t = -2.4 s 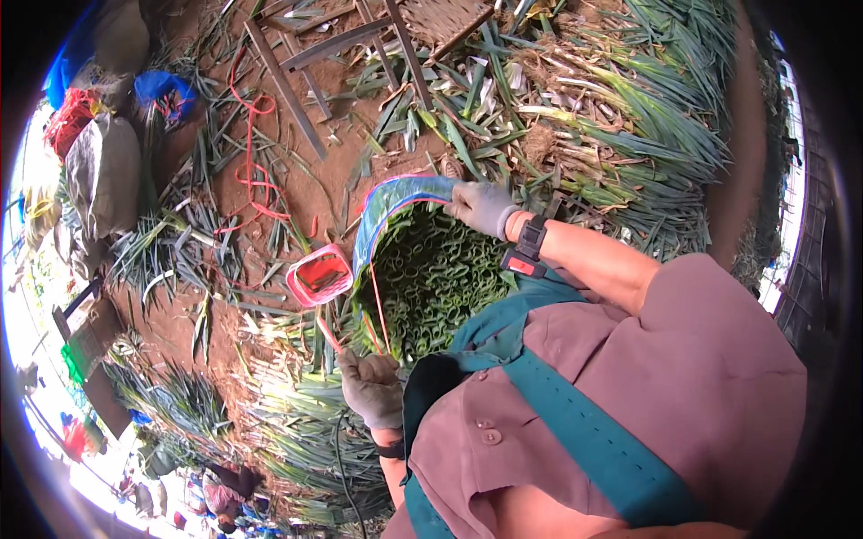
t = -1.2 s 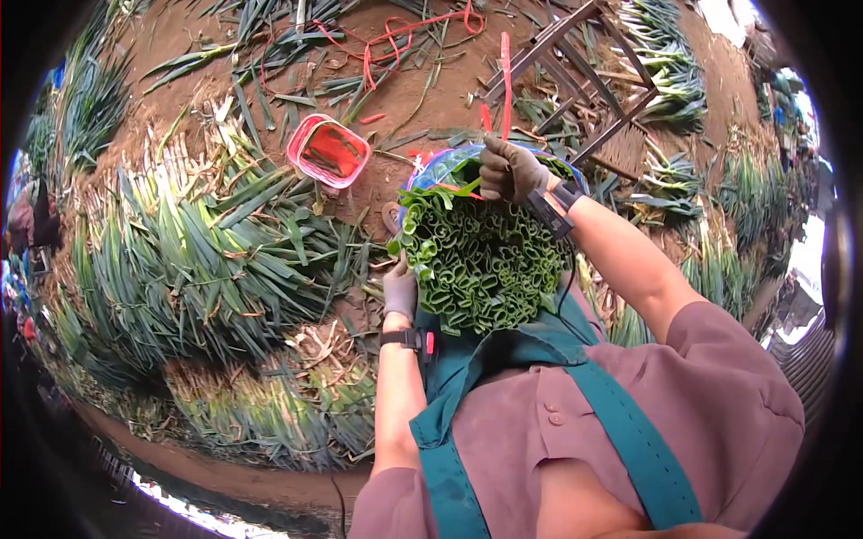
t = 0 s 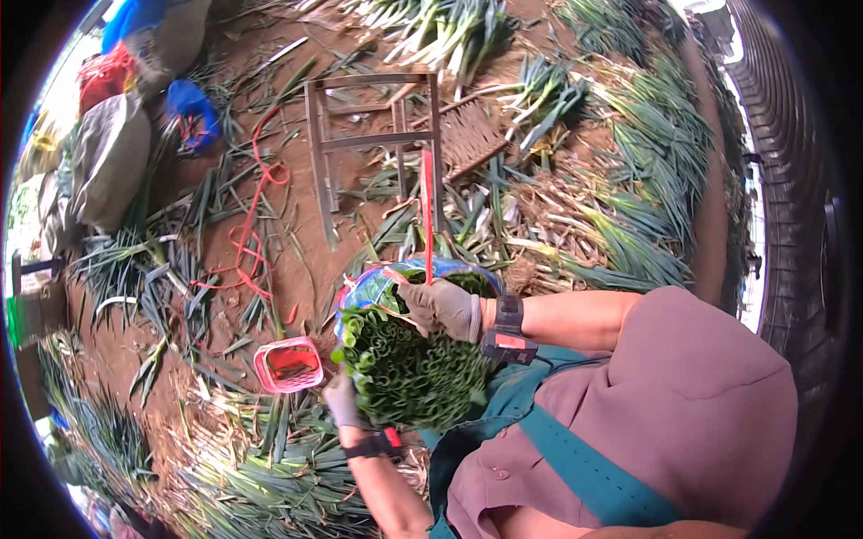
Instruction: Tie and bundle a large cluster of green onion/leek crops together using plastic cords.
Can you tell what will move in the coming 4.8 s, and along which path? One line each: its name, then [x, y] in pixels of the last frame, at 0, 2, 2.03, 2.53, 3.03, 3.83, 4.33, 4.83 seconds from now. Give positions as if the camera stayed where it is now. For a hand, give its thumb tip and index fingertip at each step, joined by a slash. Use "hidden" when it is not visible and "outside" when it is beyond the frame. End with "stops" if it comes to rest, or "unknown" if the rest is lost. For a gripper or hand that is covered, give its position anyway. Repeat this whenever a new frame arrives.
leek bundle in blue mesh bag: [415, 348] [403, 360] [402, 358] [391, 325] [376, 341] [381, 355] [377, 356] [370, 346]
red plastic tying cord: [429, 269] [451, 268] [465, 268] [489, 208] [437, 261] [489, 264] [492, 289] [486, 295]
left hand: [341, 362]/[354, 372] [351, 419]/[359, 415] [348, 416]/[356, 413] [346, 435]/[347, 428] [366, 402]/[360, 397] [337, 422]/[353, 422] [330, 338]/[328, 336] [320, 340]/[329, 362]
right hand: [401, 283]/[418, 307] [433, 259]/[465, 290] [444, 256]/[475, 287] [463, 194]/[490, 220] [410, 247]/[439, 273] [459, 247]/[488, 277] [471, 280]/[497, 305] [467, 283]/[491, 316]

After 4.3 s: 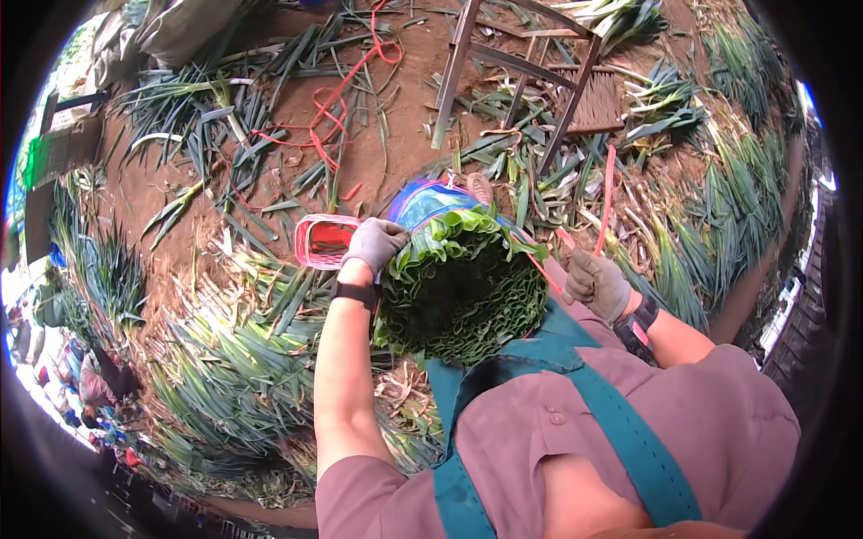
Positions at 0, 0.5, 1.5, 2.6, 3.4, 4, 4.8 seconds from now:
leek bundle in blue mesh bag: [456, 272] [457, 261] [453, 251] [473, 262] [467, 260] stops
red plastic tying cord: [593, 259] [585, 261] [572, 225] [565, 200] [553, 213] [490, 178] [536, 266]
left hand: [405, 236]/[400, 233] [399, 236]/[396, 259] [427, 234]/[429, 256] [379, 212]/[378, 224] [373, 210]/[370, 218] [367, 204]/[366, 215] [434, 215]/[421, 212]
right hand: [579, 242]/[591, 275] [574, 243]/[580, 281] [582, 222]/[573, 197] [562, 198]/[555, 196] [578, 208]/[575, 204] [512, 152]/[515, 165] [543, 217]/[556, 245]

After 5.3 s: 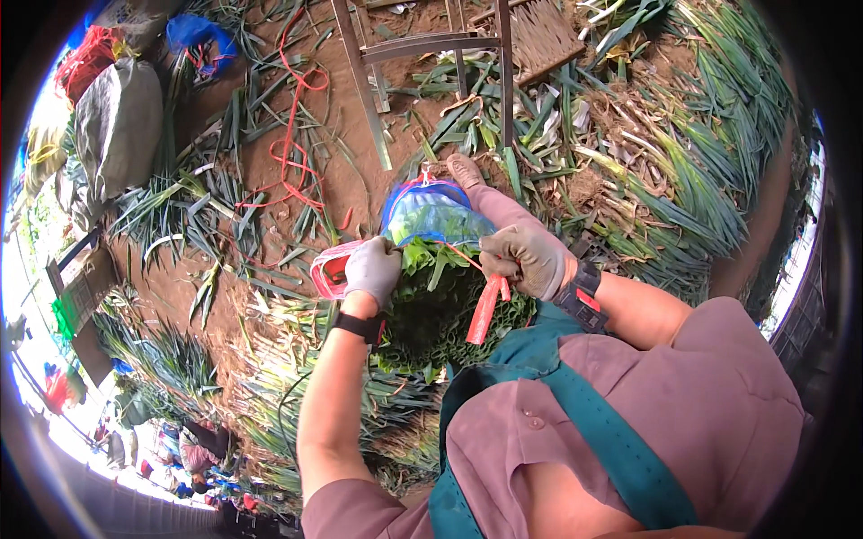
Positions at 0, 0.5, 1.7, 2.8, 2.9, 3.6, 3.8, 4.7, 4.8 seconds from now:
leek bundle in blue mesh bag: [438, 272] [441, 281] [435, 285] [439, 279] [441, 278] [429, 250] [427, 260] [427, 296] [426, 299]
red plastic tying cord: [494, 283] [504, 319] [507, 302] [565, 301] [562, 302] [585, 230] [577, 255] [589, 322] [588, 330]
left hand: [394, 249]/[389, 250] [418, 259]/[400, 264] [384, 279]/[380, 286] [377, 283]/[382, 284] [376, 282]/[382, 285] [371, 308]/[374, 306] [396, 285]/[401, 281] [382, 309]/[389, 309] [380, 300]/[386, 302]
right hand: [486, 249]/[512, 265] [485, 272]/[523, 290] [495, 259]/[529, 279] [554, 260]/[588, 277] [551, 258]/[586, 276] [575, 171]/[605, 196] [553, 203]/[589, 223] [574, 281]/[612, 299] [571, 291]/[607, 309]

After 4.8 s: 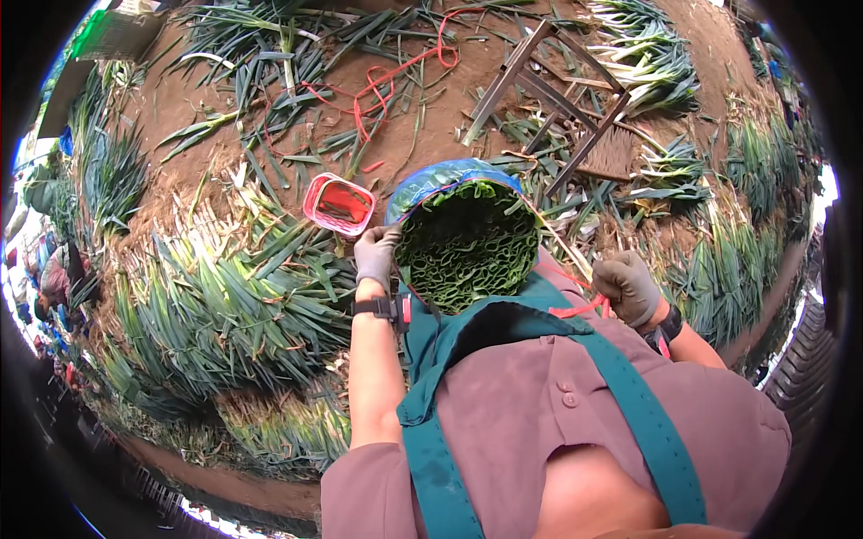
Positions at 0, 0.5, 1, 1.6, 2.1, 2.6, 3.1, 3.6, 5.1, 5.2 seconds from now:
leek bundle in blue mesh bag: [462, 232] [468, 230] [459, 219] [469, 252] [482, 218] [484, 210] [475, 194] [465, 202] [453, 244] [454, 245]
red plastic tying cord: [597, 300] [590, 300] [567, 303] [495, 308] [423, 219] [405, 277] [408, 272] [418, 268] [391, 226] [391, 224]
short red cord scrap with white thread: hidden hidden hidden hidden hidden hidden hidden [495, 153] [459, 156] [463, 157]
left hand: [390, 224]/[388, 232] [405, 230]/[397, 237] [546, 285]/[553, 264] [523, 305]/[511, 305] [440, 225]/[459, 250] [452, 234]/[456, 246] [450, 224]/[460, 260] [418, 231]/[411, 224] [410, 235]/[413, 209] [409, 232]/[412, 207]
right hand: [600, 263]/[618, 287] [596, 266]/[614, 290] [566, 276]/[585, 299] [552, 286]/[552, 277] [455, 262]/[443, 245] [456, 291]/[448, 277] [457, 275]/[452, 261] [476, 233]/[467, 218] [431, 211]/[430, 207] [431, 211]/[428, 206]

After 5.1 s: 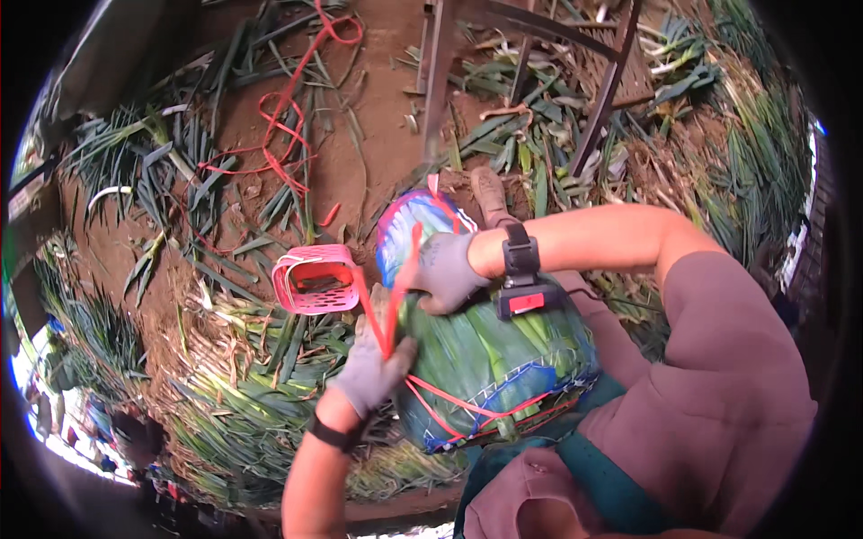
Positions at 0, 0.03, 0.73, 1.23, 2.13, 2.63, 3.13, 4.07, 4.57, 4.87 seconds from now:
leek bundle in blue mesh bag: [479, 330] [481, 331] [459, 336] [462, 330] [466, 323] [476, 328] [488, 326] [485, 315] [576, 361] [555, 382]
red plastic tying cord: [387, 344] [385, 339] [362, 306] [349, 298] [326, 338] [324, 342] [355, 369] [449, 224] [480, 273] [521, 351]
short red cord scrap with white thread: [433, 186] [439, 184] [434, 214] [439, 208] [443, 191] [454, 190] [451, 201] [661, 396] [673, 340] [667, 466]
left hand: [416, 346]/[403, 298] [413, 340]/[401, 293] [378, 306]/[377, 298] [360, 299]/[361, 295] [341, 336]/[343, 336] [338, 331]/[348, 345] [369, 350]/[378, 363] [458, 241]/[456, 239] [517, 288]/[503, 299] [558, 359]/[556, 331]
right hand: [431, 300]/[425, 285] [430, 302]/[423, 287] [495, 259]/[488, 252] [526, 282]/[525, 292] [558, 332]/[557, 322] [570, 332]/[553, 337] [589, 314]/[596, 313] [674, 399]/[658, 402] [686, 363]/[659, 365] [680, 467]/[672, 465]

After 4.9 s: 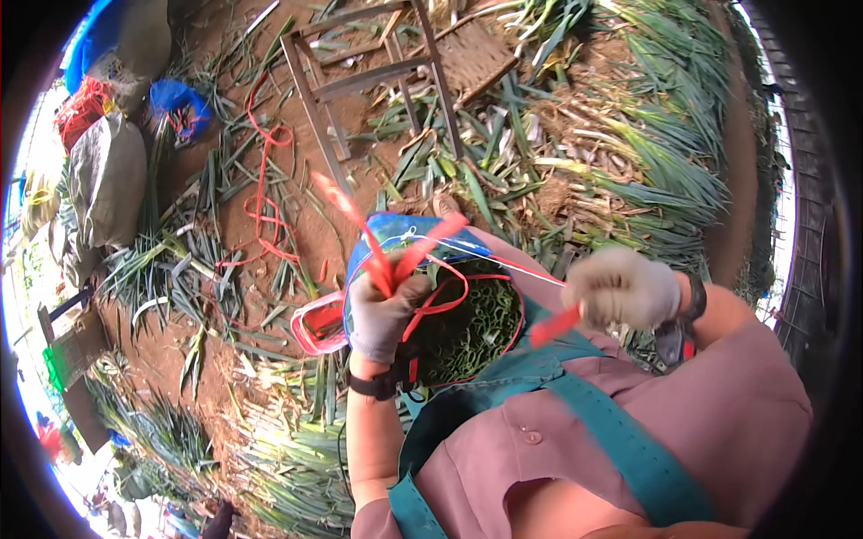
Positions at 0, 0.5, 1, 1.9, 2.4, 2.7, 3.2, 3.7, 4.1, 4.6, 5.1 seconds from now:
leek bundle in blue mesh bag: [438, 296] [435, 294] [432, 282] [445, 277] [413, 264] [389, 274] [388, 282] [389, 269] [389, 255] [378, 262] [371, 269]
red plastic tying cord: [388, 276] [376, 230] [354, 219] [362, 201] [299, 222] [348, 178] [419, 171] [465, 201] [459, 192] [419, 187] [299, 302]
left hand: [423, 274]/[416, 257] [381, 227]/[402, 248] [353, 223]/[366, 254] [364, 193]/[375, 234] [311, 189]/[334, 239] [266, 215]/[269, 200] [350, 306]/[349, 302] [348, 317]/[349, 322] [391, 285]/[394, 270] [351, 314]/[343, 328] [282, 324]/[278, 314]
right hand: [572, 318]/[576, 324] [509, 229]/[504, 220] [488, 309]/[485, 305] [506, 348]/[511, 345] [351, 298]/[322, 257] [368, 189]/[383, 225] [408, 167]/[427, 212] [455, 204]/[467, 262] [448, 193]/[457, 253] [408, 185]/[388, 234] [339, 311]/[336, 312]

